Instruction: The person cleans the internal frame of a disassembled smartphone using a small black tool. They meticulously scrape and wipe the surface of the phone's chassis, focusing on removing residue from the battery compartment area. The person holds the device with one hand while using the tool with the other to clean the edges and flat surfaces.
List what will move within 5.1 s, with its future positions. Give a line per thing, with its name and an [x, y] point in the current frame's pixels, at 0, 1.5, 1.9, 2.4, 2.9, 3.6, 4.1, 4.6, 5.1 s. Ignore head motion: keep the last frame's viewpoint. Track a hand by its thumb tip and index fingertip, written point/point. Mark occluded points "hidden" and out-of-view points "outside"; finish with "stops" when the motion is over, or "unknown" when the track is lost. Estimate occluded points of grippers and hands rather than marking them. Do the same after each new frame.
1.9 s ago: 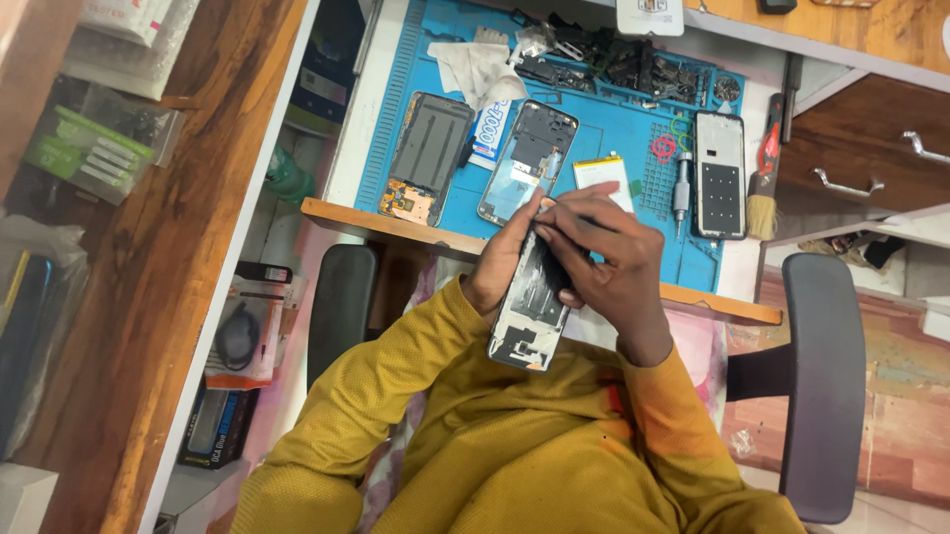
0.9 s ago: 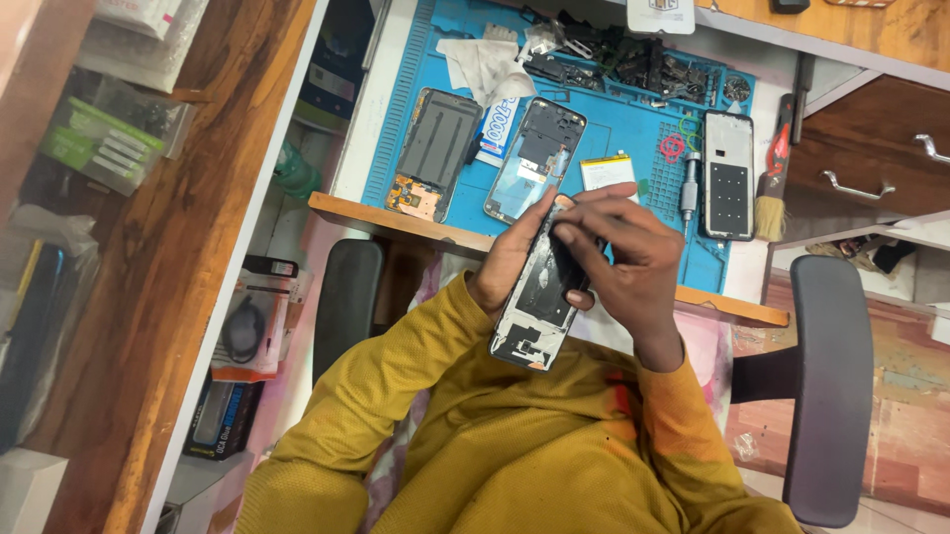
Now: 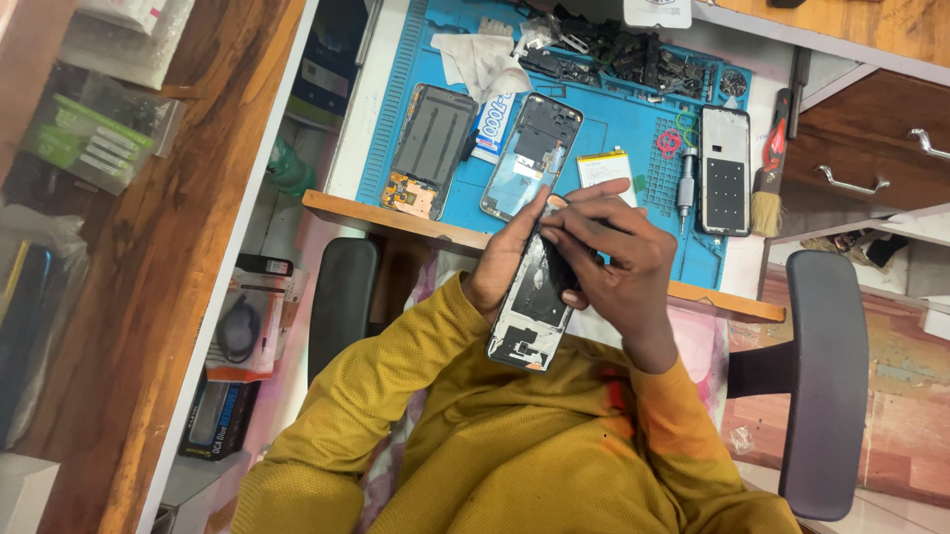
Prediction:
small black scraping tool: [546, 227] [546, 225] [553, 213] [543, 225] [535, 235] [545, 220] [545, 218] [539, 227] [524, 251]
left hand: [536, 182]/[619, 191] [538, 179]/[623, 186] [540, 186]/[617, 193] [531, 182]/[616, 189] [527, 185]/[607, 192] [531, 178]/[616, 190] [533, 178]/[617, 189] [532, 186]/[611, 196] [530, 191]/[602, 202]
right hand: [551, 232]/[555, 214] [553, 230]/[555, 209] [556, 222]/[562, 199] [546, 231]/[553, 211] [540, 241]/[544, 225] [547, 226]/[552, 203] [548, 225]/[555, 204] [541, 232]/[545, 212] [535, 254]/[532, 241]

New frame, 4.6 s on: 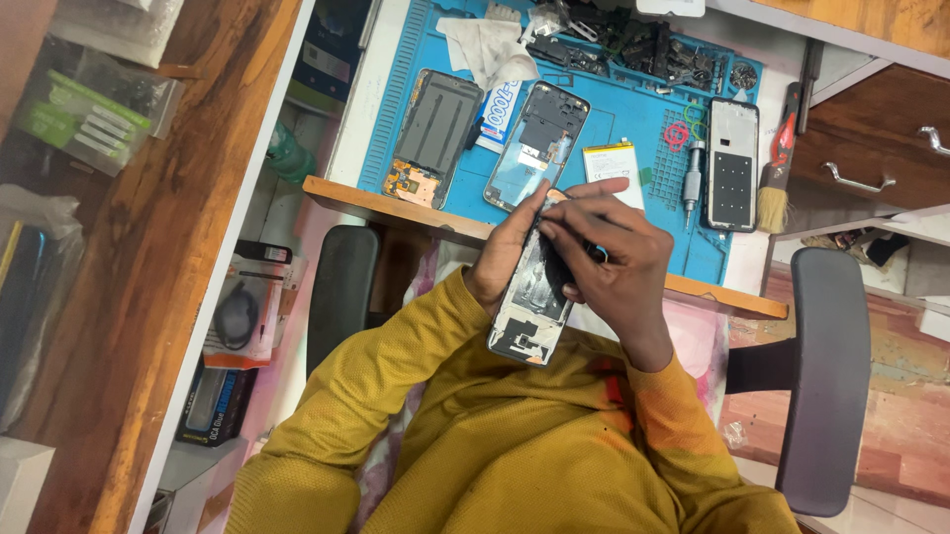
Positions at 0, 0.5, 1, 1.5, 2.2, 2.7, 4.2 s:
small black scraping tool: [545, 220] [529, 244] [553, 210] [543, 213] [575, 190] [546, 209] [537, 208]
left hand: [539, 178]/[618, 189] [536, 183]/[608, 196] [525, 165]/[610, 185] [527, 166]/[595, 190] [534, 172]/[566, 185] [513, 160]/[546, 188] [522, 169]/[553, 192]
right hand: [547, 224]/[552, 204] [540, 248]/[538, 234] [558, 218]/[563, 191] [548, 223]/[551, 201] [580, 204]/[588, 188] [555, 222]/[557, 203] [544, 218]/[551, 196]

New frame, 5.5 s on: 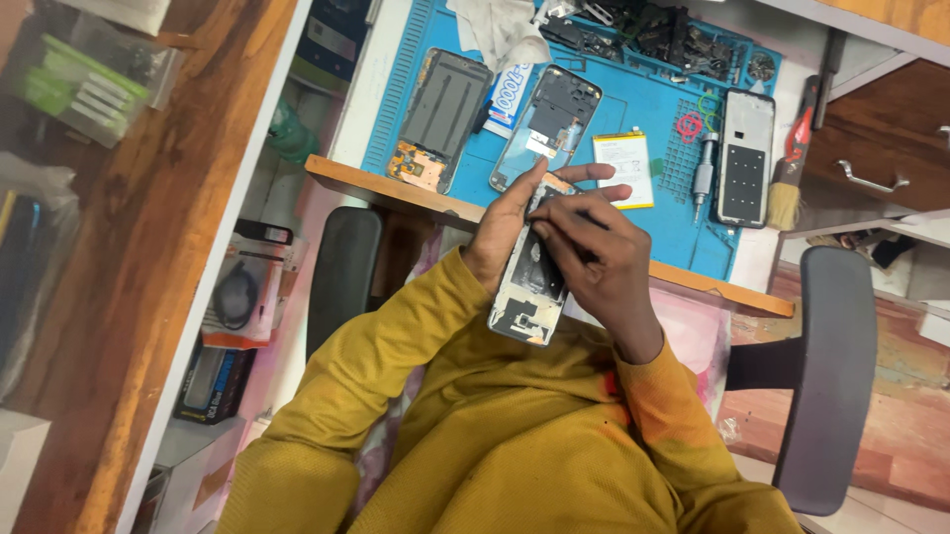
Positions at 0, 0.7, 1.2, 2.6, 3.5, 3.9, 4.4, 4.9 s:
black and silver smartphone chassis: [536, 261] [542, 263] [544, 261] [539, 260] [543, 260] [542, 260] [543, 261] [586, 284]
small black scraping tool: [536, 220] [538, 211] [550, 205] [533, 219] [545, 203] [546, 202] [545, 202] [604, 208]
left hand: [535, 153]/[608, 171] [538, 158]/[602, 176] [542, 166]/[591, 184] [534, 164]/[585, 184] [539, 160]/[598, 180] [540, 165]/[595, 184] [542, 167]/[594, 186] [588, 147]/[659, 199]
right hand: [540, 225]/[542, 207] [541, 220]/[545, 203] [552, 212]/[554, 192] [534, 225]/[536, 211] [549, 211]/[551, 191] [549, 211]/[553, 190] [548, 211]/[553, 191] [609, 223]/[630, 197]

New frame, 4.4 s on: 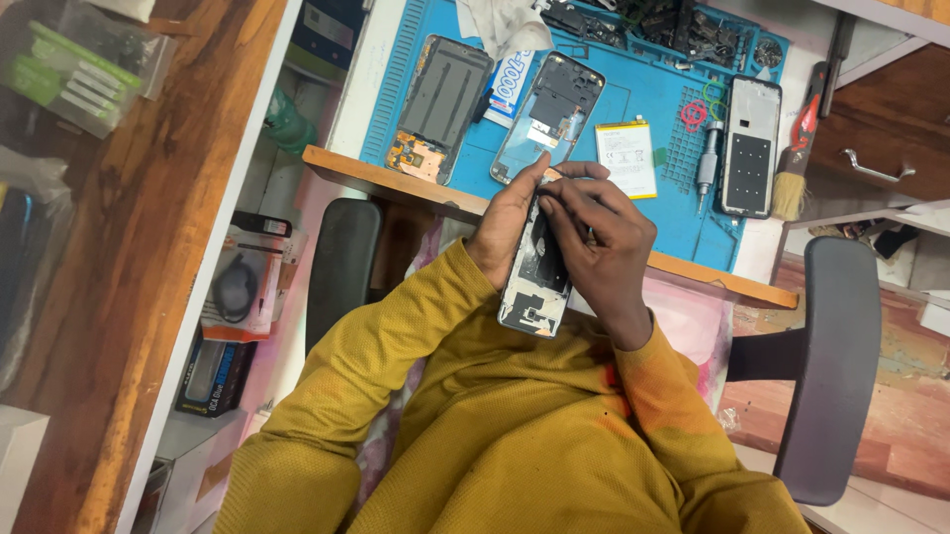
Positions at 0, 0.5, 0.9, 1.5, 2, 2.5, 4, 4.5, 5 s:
black and silver smartphone chassis: [543, 254] [588, 276] [637, 304] [679, 285] [684, 268] [668, 276] [674, 264] [668, 262] [650, 261]
small black scraping tool: [545, 193] [606, 198] [666, 207] [706, 172] [713, 165] [665, 185] [697, 164] [690, 156] [647, 167]
left hand: [542, 157]/[596, 176] [589, 135]/[663, 188] [647, 138]/[711, 190] [675, 82]/[745, 145] [676, 71]/[741, 148] [656, 55]/[705, 141] [665, 58]/[712, 157] [656, 55]/[705, 150] [645, 50]/[683, 148]
right hand: [548, 202]/[554, 182] [610, 214]/[632, 187] [665, 221]/[691, 199] [709, 198]/[744, 149] [701, 200]/[733, 163] [646, 206]/[689, 174] [689, 174]/[733, 151] [686, 174]/[726, 145] [634, 177]/[680, 150]

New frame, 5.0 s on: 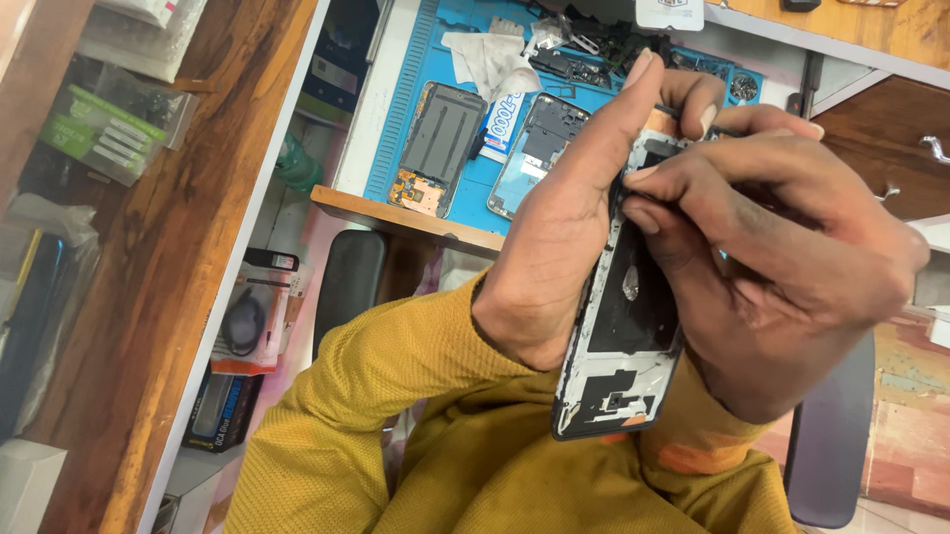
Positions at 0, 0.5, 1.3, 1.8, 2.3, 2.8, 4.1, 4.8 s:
black and silver smartphone chassis: [637, 279] [624, 280] [631, 272] [630, 269] [629, 267] [635, 266] [624, 206] [631, 159]
small black scraping tool: [631, 193] [603, 249] [624, 191] [616, 210] [624, 187] [621, 203] [614, 130] [630, 81]
left hand: [622, 92]/[661, 176] [617, 79]/[666, 157] [613, 88]/[645, 171] [609, 80]/[658, 137] [606, 87]/[639, 160] [609, 86]/[640, 167] [608, 21]/[645, 94] outside/[644, 33]
right hand: [620, 202]/[659, 178] [617, 261]/[631, 231] [618, 202]/[653, 179] [614, 209]/[640, 180] [617, 200]/[645, 168] [615, 211]/[640, 175] [617, 133]/[643, 102] [633, 90]/[652, 58]

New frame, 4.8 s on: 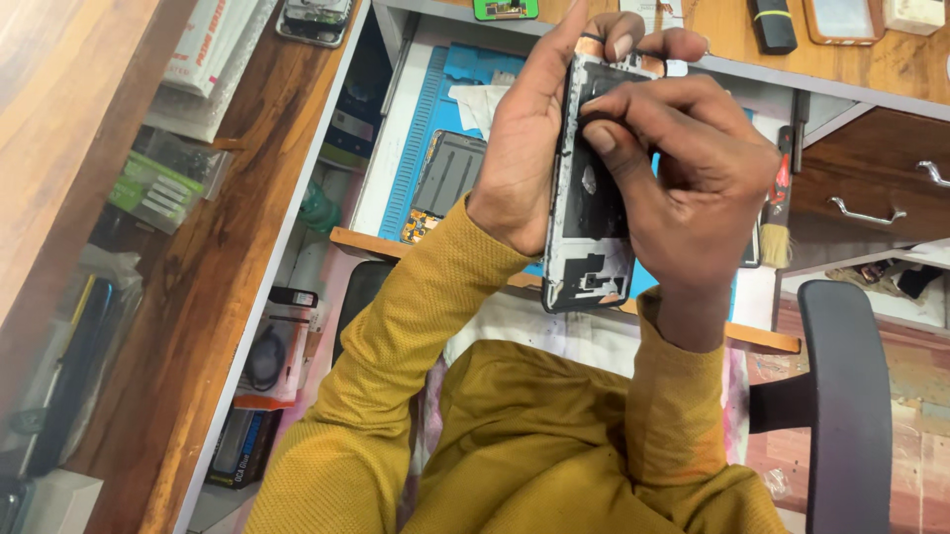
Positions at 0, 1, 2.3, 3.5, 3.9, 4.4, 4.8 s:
small black scraping tool: [591, 119] [575, 136] [570, 133] [573, 139] [563, 146] [578, 142] [564, 160]
left hand: [566, 8]/[598, 82] [569, 14]/[601, 92] [558, 15]/[587, 92] [558, 23]/[584, 94] stops
right hand: [595, 126]/[606, 100] [578, 144]/[590, 117] [573, 139]/[583, 114] [579, 146]/[589, 123] [563, 149]/[573, 124] [580, 148]/[592, 122] [568, 166]/[578, 142]

